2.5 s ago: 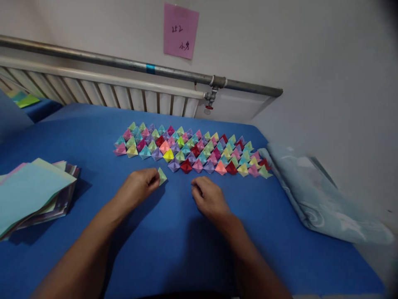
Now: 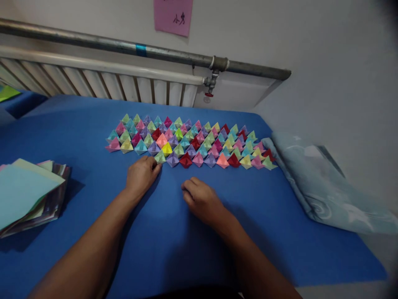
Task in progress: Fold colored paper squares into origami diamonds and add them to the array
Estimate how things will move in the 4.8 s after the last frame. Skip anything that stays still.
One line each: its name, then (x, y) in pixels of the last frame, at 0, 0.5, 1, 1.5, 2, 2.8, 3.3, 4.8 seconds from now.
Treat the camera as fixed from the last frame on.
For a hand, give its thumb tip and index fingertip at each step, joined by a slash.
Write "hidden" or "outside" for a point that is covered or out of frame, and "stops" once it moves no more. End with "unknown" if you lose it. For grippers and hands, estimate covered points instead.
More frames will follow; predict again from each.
light blue paper sheet: (19, 192) (19, 192) (19, 192) (19, 192) (19, 192) (15, 186) (11, 194) (108, 237)
light green paper sheet: (41, 171) (41, 171) (41, 171) (41, 171) (41, 171) (43, 170) (45, 170) (101, 204)
left hand: (159, 164)/(155, 168) (148, 168)/(150, 169) (148, 163)/(151, 162) (148, 165)/(150, 165) (151, 160)/(147, 153) (14, 210)/(9, 197) outside/(17, 216) (79, 267)/(79, 275)
right hand: (186, 191)/(182, 193) (188, 192)/(184, 194) (187, 193)/(183, 195) (187, 192)/(183, 196) (183, 190)/(183, 194) (173, 189)/(171, 191) (172, 190)/(170, 192) (154, 216)/(148, 209)

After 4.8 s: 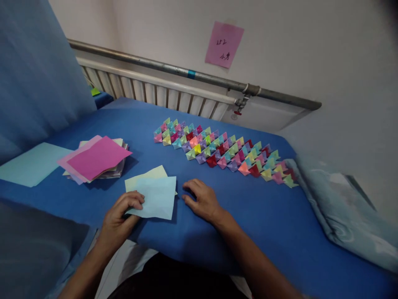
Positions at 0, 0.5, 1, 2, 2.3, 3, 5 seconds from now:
light blue paper sheet: (154, 197) (135, 188) (36, 131) (76, 157) (93, 151) stops
light green paper sheet: (147, 176) (159, 187) (159, 187) (160, 187) (159, 187) (183, 148) (131, 157)
magenta paper sheet: (99, 158) (99, 158) (99, 158) (99, 158) (117, 147) (104, 176) (189, 215)
left hand: (140, 206)/(140, 210) (124, 190)/(117, 191) (29, 146)/(15, 151) (115, 160)/(117, 163) (112, 155)/(115, 156) (92, 209)/(92, 206) unknown
right hand: (185, 194)/(181, 188) (182, 193)/(176, 195) (182, 195)/(178, 199) (181, 195)/(178, 200) (181, 195)/(178, 200) (193, 166)/(194, 169) (207, 216)/(209, 194)

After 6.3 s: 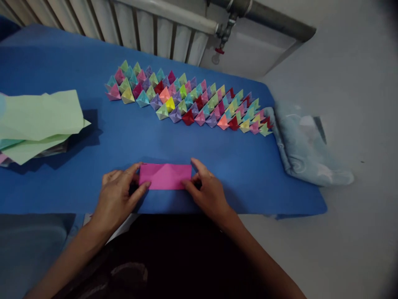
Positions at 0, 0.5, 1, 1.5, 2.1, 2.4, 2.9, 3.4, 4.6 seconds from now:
magenta paper sheet: (165, 176) (166, 176) (169, 178) (166, 178) (161, 174) (161, 172) (162, 172) (162, 174) (178, 182)
left hand: (148, 181)/(145, 163) (152, 189)/(166, 186) (166, 194)/(171, 186) (164, 193)/(171, 193) (167, 189)/(164, 189) (167, 185)/(162, 187) (162, 185)/(166, 182) (167, 192)/(168, 186) (171, 189)/(176, 187)
right hand: (185, 179)/(187, 158) (185, 177)/(177, 160) (185, 180)/(180, 169) (194, 191)/(182, 184) (186, 183)/(185, 185) (186, 181)/(188, 185) (189, 181)/(185, 181) (186, 188)/(182, 179) (183, 178)/(177, 162)

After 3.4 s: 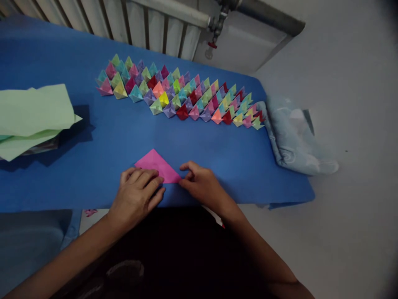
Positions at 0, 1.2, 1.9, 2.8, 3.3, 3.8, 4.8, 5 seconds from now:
magenta paper sheet: (157, 168) (174, 175) (175, 172) (171, 167) (172, 167) (180, 133) (187, 110) (192, 114)
left hand: (162, 185)/(163, 179) (167, 182)/(172, 180) (169, 183)/(172, 179) (167, 175)/(169, 174) (164, 181)/(171, 176) (177, 137)/(169, 136) (184, 105)/(177, 117) (187, 108)/(180, 122)
right hand: (182, 181)/(177, 172) (179, 172)/(172, 156) (197, 182)/(185, 176) (191, 172)/(192, 174) (184, 175)/(185, 175) (191, 148)/(195, 151) (201, 104)/(198, 108) (201, 106)/(198, 107)

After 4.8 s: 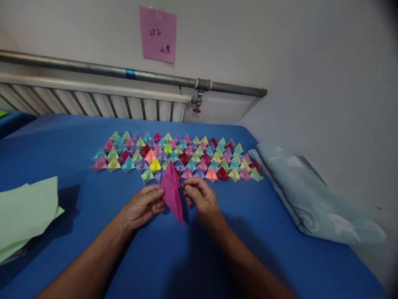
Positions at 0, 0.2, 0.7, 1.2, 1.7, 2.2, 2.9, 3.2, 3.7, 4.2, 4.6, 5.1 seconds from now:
magenta paper sheet: (172, 191) (176, 198) (179, 206) (179, 209) (166, 219) (161, 213) (168, 204) (167, 205) (164, 205) (166, 273) (172, 277) (169, 276)
left hand: (167, 189)/(163, 196) (170, 194)/(166, 204) (172, 198)/(166, 210) (173, 192)/(172, 204) (171, 190)/(169, 201) (166, 196)/(164, 194) (169, 193)/(163, 199) (165, 190)/(161, 200) (165, 190)/(157, 201) (161, 257)/(164, 252) (162, 292)/(172, 287) outside/(164, 284)
right hand: (185, 185)/(184, 185) (184, 190)/(183, 187) (184, 194)/(183, 189) (178, 198)/(183, 196) (175, 208)/(165, 204) (178, 212)/(168, 198) (168, 205)/(172, 214) (168, 205)/(171, 215) (163, 211)/(171, 220) (173, 269)/(171, 259) (186, 273)/(179, 272) (180, 298)/(170, 280)

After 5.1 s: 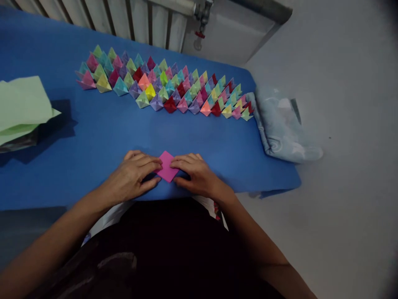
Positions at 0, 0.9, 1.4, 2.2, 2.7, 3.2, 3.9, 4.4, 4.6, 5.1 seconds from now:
left hand: (161, 177)/(164, 171) (159, 165)/(157, 167) (158, 163)/(154, 164) (161, 172)/(164, 169) (160, 170)/(163, 169) (158, 165)/(158, 166) (157, 163)/(152, 164) (155, 164)/(163, 163) (151, 169)/(162, 165) (148, 174)/(163, 167)
right hand: (175, 178)/(167, 169) (176, 163)/(176, 166) (177, 160)/(180, 164) (181, 160)/(180, 159) (167, 169)/(163, 168) (166, 165)/(165, 166) (167, 162)/(169, 166) (167, 162)/(160, 160) (166, 162)/(160, 158) (165, 163)/(162, 153)

